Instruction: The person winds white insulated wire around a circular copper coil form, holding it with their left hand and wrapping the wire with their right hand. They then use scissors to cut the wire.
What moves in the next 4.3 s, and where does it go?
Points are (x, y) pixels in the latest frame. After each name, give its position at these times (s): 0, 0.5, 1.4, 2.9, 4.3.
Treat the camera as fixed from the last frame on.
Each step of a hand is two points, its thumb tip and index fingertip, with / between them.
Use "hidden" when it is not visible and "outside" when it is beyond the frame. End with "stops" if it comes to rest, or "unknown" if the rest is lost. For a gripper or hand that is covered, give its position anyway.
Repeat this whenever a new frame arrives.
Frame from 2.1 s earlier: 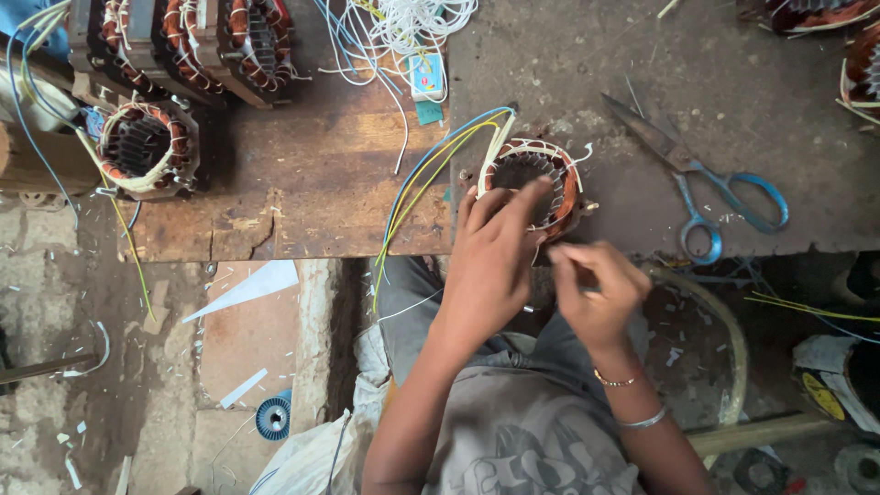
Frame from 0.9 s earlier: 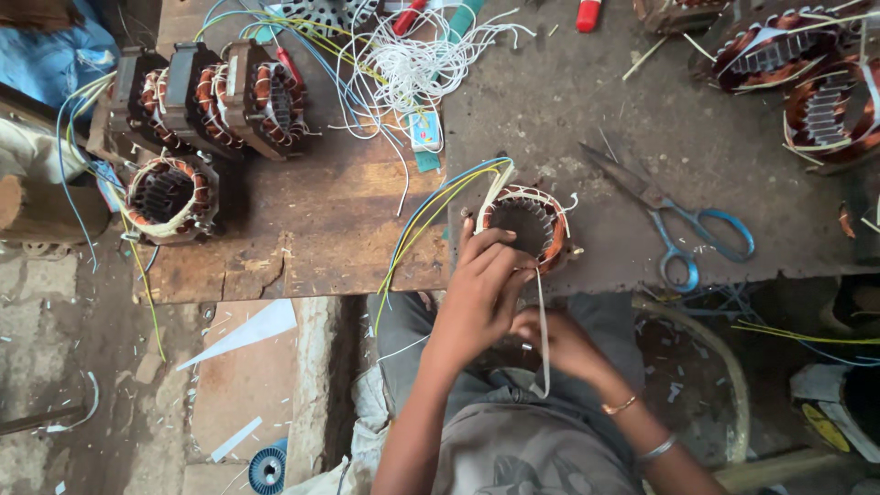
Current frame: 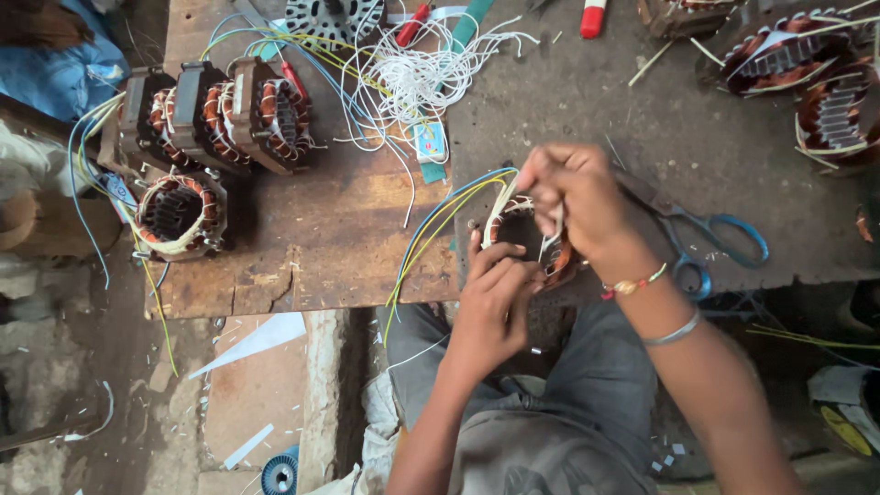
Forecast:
white binding wire: (553, 237) (546, 305) (556, 306) (610, 332) (548, 305)
left hand: (532, 288)/(538, 276) (531, 294)/(529, 270) (527, 287)/(535, 263) (542, 290)/(537, 279) (543, 287)/(542, 250)
right hand: (538, 152)/(531, 183) (607, 333)/(580, 347) (598, 360)/(573, 361) (733, 316)/(736, 319) (562, 294)/(567, 288)

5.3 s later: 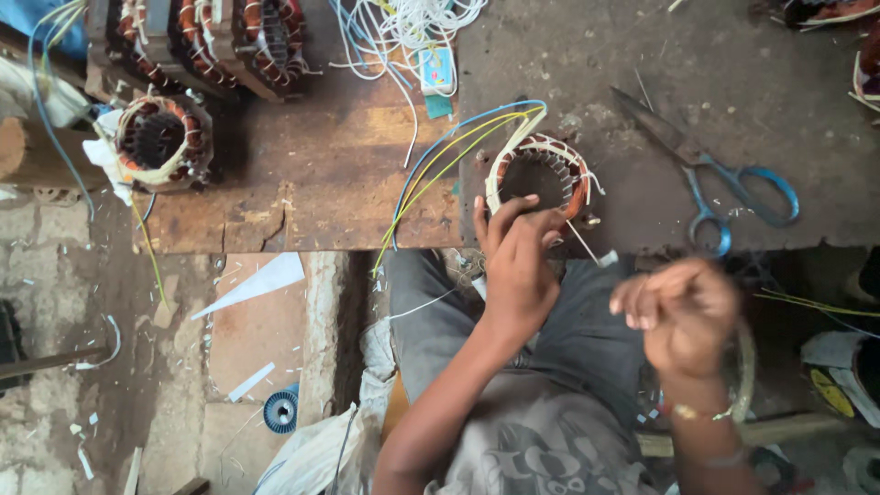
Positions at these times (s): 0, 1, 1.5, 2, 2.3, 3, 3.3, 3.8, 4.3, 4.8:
white binding wire: (586, 245) (553, 246) (555, 267) (588, 262) (620, 255) (553, 268) (552, 249) (568, 205) (552, 225) (537, 234)
left hand: (538, 244)/(552, 217) (527, 240)/(544, 230) (542, 252)/(540, 235) (544, 239)/(543, 206) (546, 239)/(544, 222) (548, 236)/(551, 216) (542, 236)/(548, 190) (542, 232)/(539, 194) (545, 234)/(542, 216) (528, 231)/(522, 210)
right hand: (702, 287)/(689, 286) (597, 271)/(580, 286) (559, 344)/(558, 345) (638, 294)/(632, 290) (784, 277)/(774, 286) (571, 260)/(573, 257) (565, 263)/(561, 250) (638, 237)/(648, 213) (561, 284)/(588, 270) (541, 284)/(546, 275)

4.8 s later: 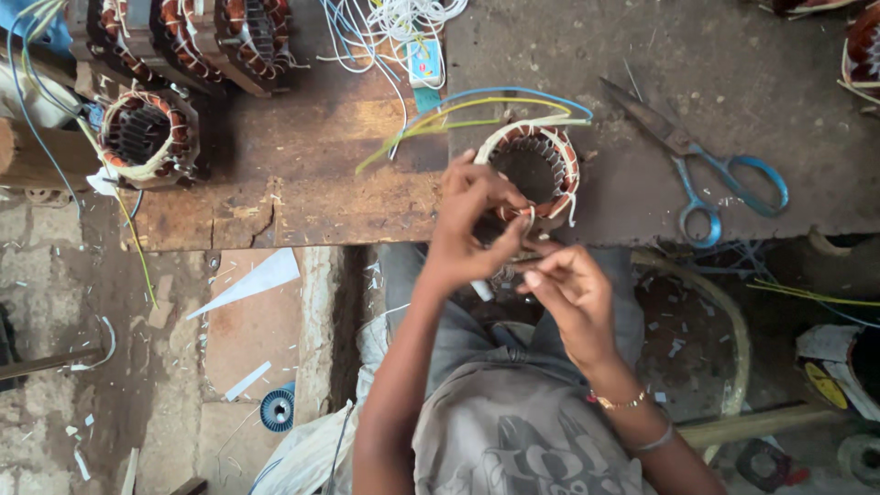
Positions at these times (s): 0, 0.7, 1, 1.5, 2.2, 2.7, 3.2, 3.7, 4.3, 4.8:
white binding wire: (529, 224) (537, 224) (532, 267) (557, 260) (595, 248) (548, 269) (541, 230) (543, 246) (543, 226) (540, 194)
left hand: (520, 221)/(513, 199) (497, 229)/(521, 212) (570, 226)/(574, 136) (571, 198)/(575, 126) (526, 216)/(530, 203) (526, 218)/(531, 205) (524, 215)/(536, 201) (525, 214)/(525, 141) (520, 220)/(538, 210) (521, 219)/(522, 206)
right hand: (534, 275)/(539, 265) (600, 233)/(566, 253) (531, 276)/(521, 277) (505, 290)/(515, 296) (666, 287)/(681, 274) (578, 275)/(582, 266) (553, 246)/(544, 232) (568, 186)/(566, 182) (540, 250)/(549, 252) (562, 154)/(541, 159)

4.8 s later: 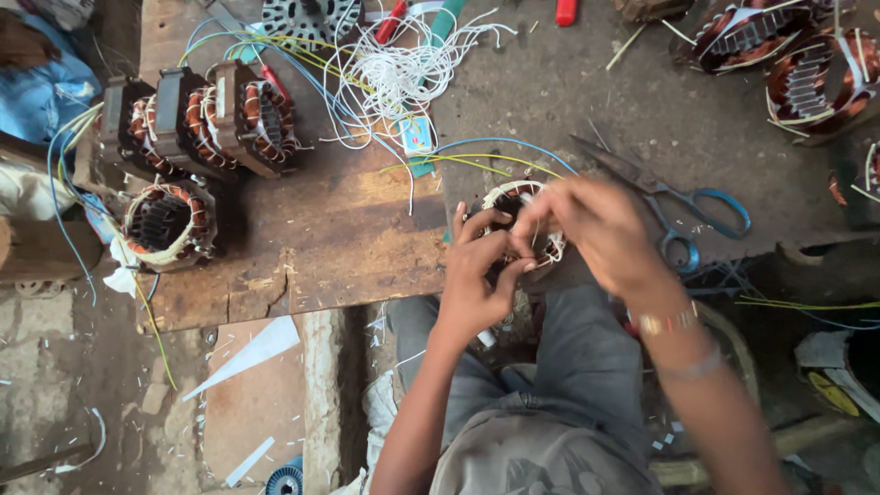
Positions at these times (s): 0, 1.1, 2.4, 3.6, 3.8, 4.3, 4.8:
white binding wire: (539, 241) (544, 283) (548, 277) (548, 267) (549, 266) (551, 284) (545, 242)
left hand: (524, 264)/(524, 252) (540, 272)/(528, 263) (538, 264)/(537, 234) (538, 268)/(543, 256) (538, 270)/(543, 258) (537, 266)/(539, 260) (541, 263)/(542, 255)
right hand: (555, 206)/(537, 211) (572, 329)/(554, 332) (553, 280)/(558, 277) (547, 294)/(555, 285) (552, 290)/(553, 286) (561, 324)/(555, 325) (518, 178)/(523, 200)

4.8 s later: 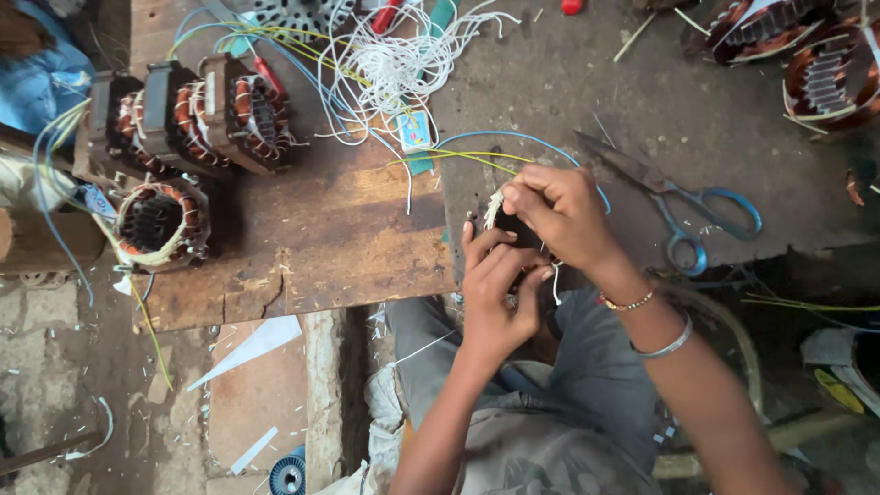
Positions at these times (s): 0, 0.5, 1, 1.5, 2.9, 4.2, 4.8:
white binding wire: (545, 250) (563, 295) (567, 287) (560, 284) (567, 277) (549, 275) (566, 278)
left hand: (541, 272)/(541, 264) (543, 285)/(549, 260) (536, 283)/(547, 269) (538, 276)/(546, 269) (552, 284)/(548, 271) (539, 252)/(542, 248) (556, 275)/(558, 268)
right hand: (516, 184)/(521, 207) (594, 300)/(574, 310) (654, 306)/(634, 312) (559, 279)/(568, 274) (573, 279)/(575, 280) (564, 286)/(568, 290) (571, 279)/(577, 276)

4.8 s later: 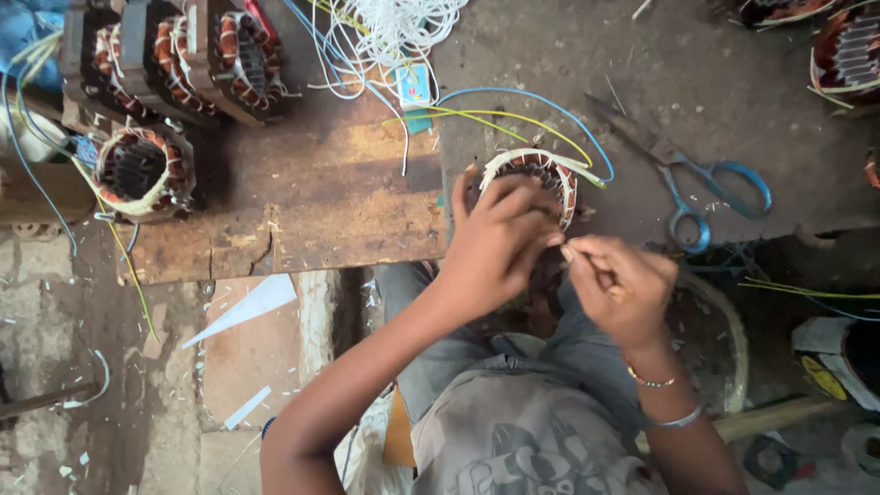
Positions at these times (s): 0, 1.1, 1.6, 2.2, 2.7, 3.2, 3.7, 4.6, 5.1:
white binding wire: (564, 239) (561, 226) (546, 251) (510, 238) (510, 238) (510, 238) (510, 238) (510, 238) (502, 230)
blue-handled scissors: (665, 154) (665, 154) (665, 154) (672, 157) (660, 274) (637, 211) (645, 207) (650, 247) (657, 292)
left hand: (553, 242)/(555, 234) (542, 236)/(548, 230) (541, 236)/(548, 215) (525, 248)/(530, 214) (522, 143)/(525, 134) (523, 143)/(519, 134) (521, 144)/(518, 135) (524, 163)/(520, 161) (482, 262)/(508, 226)
right hand: (568, 247)/(575, 244) (558, 234)/(567, 232) (546, 280)/(548, 278) (692, 217)/(697, 191) (620, 314)/(630, 303) (655, 254)/(676, 216) (656, 254)/(683, 210) (633, 288)/(650, 268) (686, 357)/(632, 343)

